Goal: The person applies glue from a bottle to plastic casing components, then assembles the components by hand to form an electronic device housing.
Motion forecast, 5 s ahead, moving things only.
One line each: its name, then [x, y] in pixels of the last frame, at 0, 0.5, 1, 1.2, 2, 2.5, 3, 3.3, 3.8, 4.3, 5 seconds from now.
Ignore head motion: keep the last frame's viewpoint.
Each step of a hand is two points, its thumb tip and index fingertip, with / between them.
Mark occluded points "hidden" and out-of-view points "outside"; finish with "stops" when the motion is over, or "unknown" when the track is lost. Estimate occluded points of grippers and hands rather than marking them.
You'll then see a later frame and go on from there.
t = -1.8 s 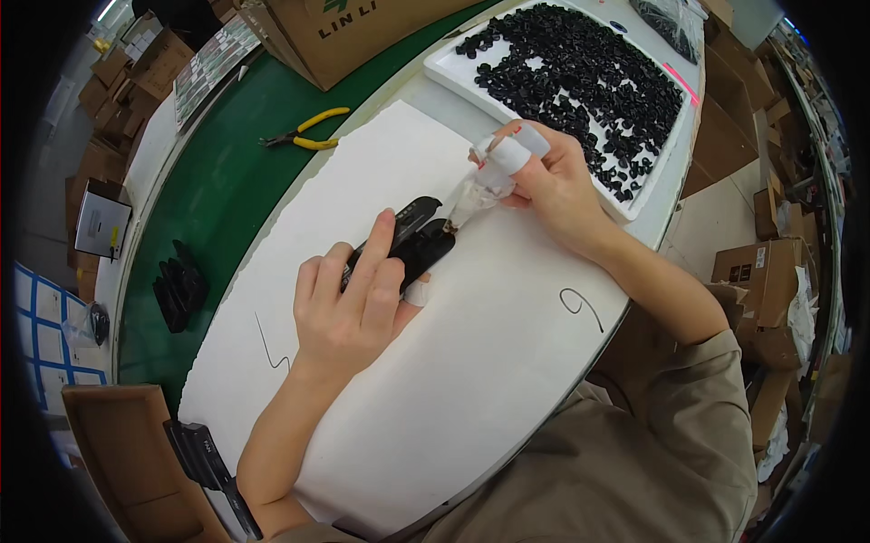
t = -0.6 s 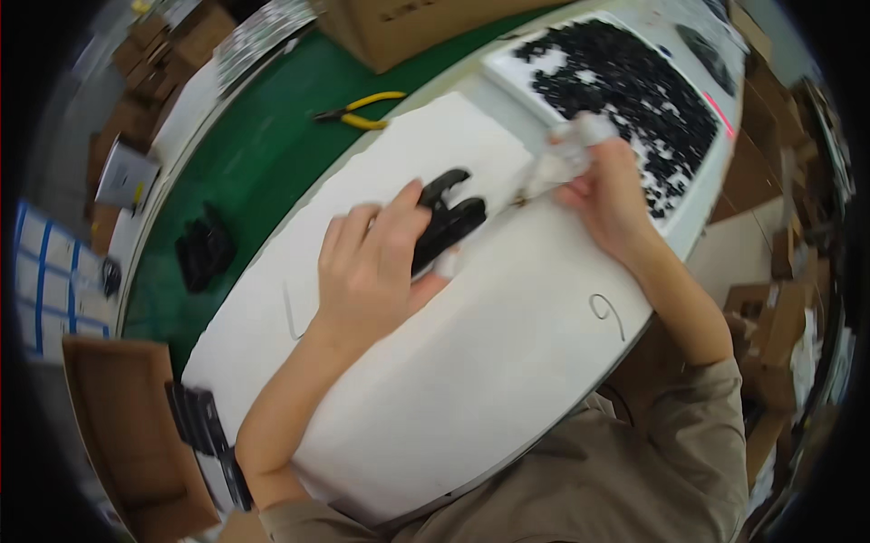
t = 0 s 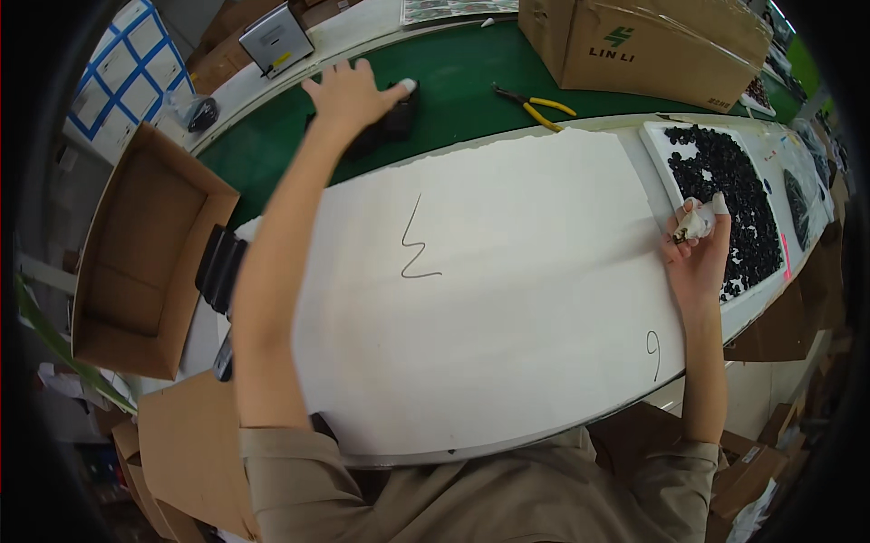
small white glue bottle: [696, 223] [698, 215] [698, 216] [700, 215] [706, 209] [713, 196] [714, 197] [720, 202] [721, 204] [708, 192] [671, 175]
black plastic casing: hidden hidden hidden hidden [477, 221] [474, 228] [516, 211] [522, 214] [495, 198] [467, 183] [472, 219]
black plastic casing: hidden [308, 441] [301, 418] [292, 413] [529, 262] [529, 262] [529, 262] [544, 260] [441, 215] [473, 261] [462, 283]
left hand: [405, 92]/[356, 79] [302, 464]/[292, 396] [298, 443]/[290, 392] [288, 441]/[281, 389] [468, 266]/[487, 180] [425, 268]/[440, 217] [477, 280]/[498, 189] [512, 310]/[523, 205] [426, 242]/[425, 181] [516, 277]/[565, 193] [477, 278]/[482, 219]
right hand: [716, 201]/[688, 200] [719, 201]/[693, 205] [718, 197]/[697, 198] [718, 196]/[694, 191] [728, 206]/[704, 196] [732, 216]/[708, 177] [730, 215]/[701, 180] [728, 217]/[703, 195] [727, 214]/[703, 186] [687, 208]/[688, 177] [660, 193]/[673, 169]

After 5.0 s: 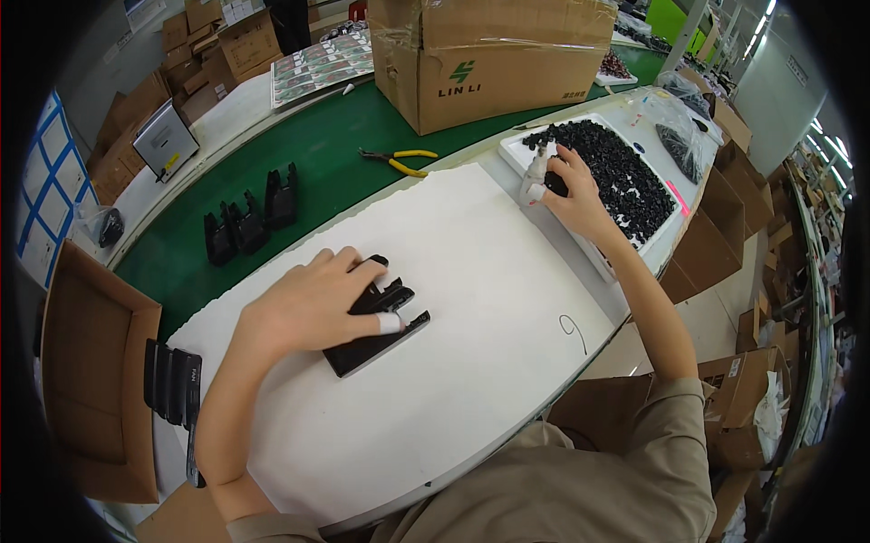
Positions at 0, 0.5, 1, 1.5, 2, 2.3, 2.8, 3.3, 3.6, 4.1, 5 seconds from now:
black plastic casing: [364, 278] [349, 290] [396, 247] [398, 239] [411, 232] [410, 233] [418, 241] stops
left hand: [385, 328]/[374, 275] [350, 280]/[338, 273] [385, 237]/[390, 223] [412, 258]/[393, 224] [406, 256]/[412, 198] [410, 258]/[414, 203] [416, 270]/[421, 213] stops
right hand: [532, 195]/[539, 170] [533, 203]/[541, 175] [560, 150]/[555, 140] [549, 147]/[549, 141] [556, 147]/[561, 138] [598, 147]/[597, 134] [463, 248]/[455, 231] [468, 257]/[451, 241] [475, 261]/[462, 241] [496, 247]/[493, 230] [538, 192]/[567, 144]

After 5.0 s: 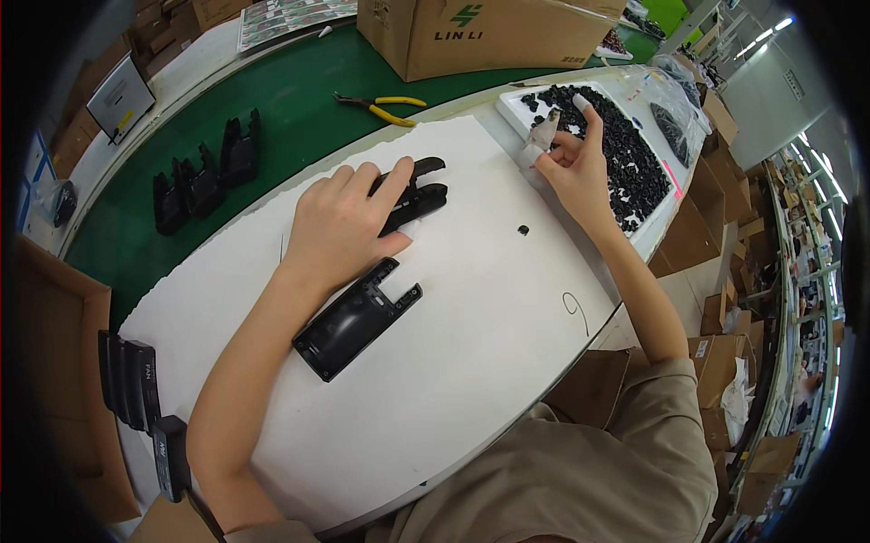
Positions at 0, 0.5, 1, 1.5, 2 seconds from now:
small white glue bottle: [540, 140] [547, 143] [529, 182] [517, 185] [503, 190]
left hand: [394, 237]/[407, 166] [390, 238]/[407, 165] [394, 229]/[405, 168] [396, 251]/[424, 174] [396, 250]/[425, 174]
right hand: [537, 153]/[572, 107] [557, 136]/[534, 133] [536, 181]/[520, 172] [496, 190]/[494, 179] [483, 198]/[481, 185]

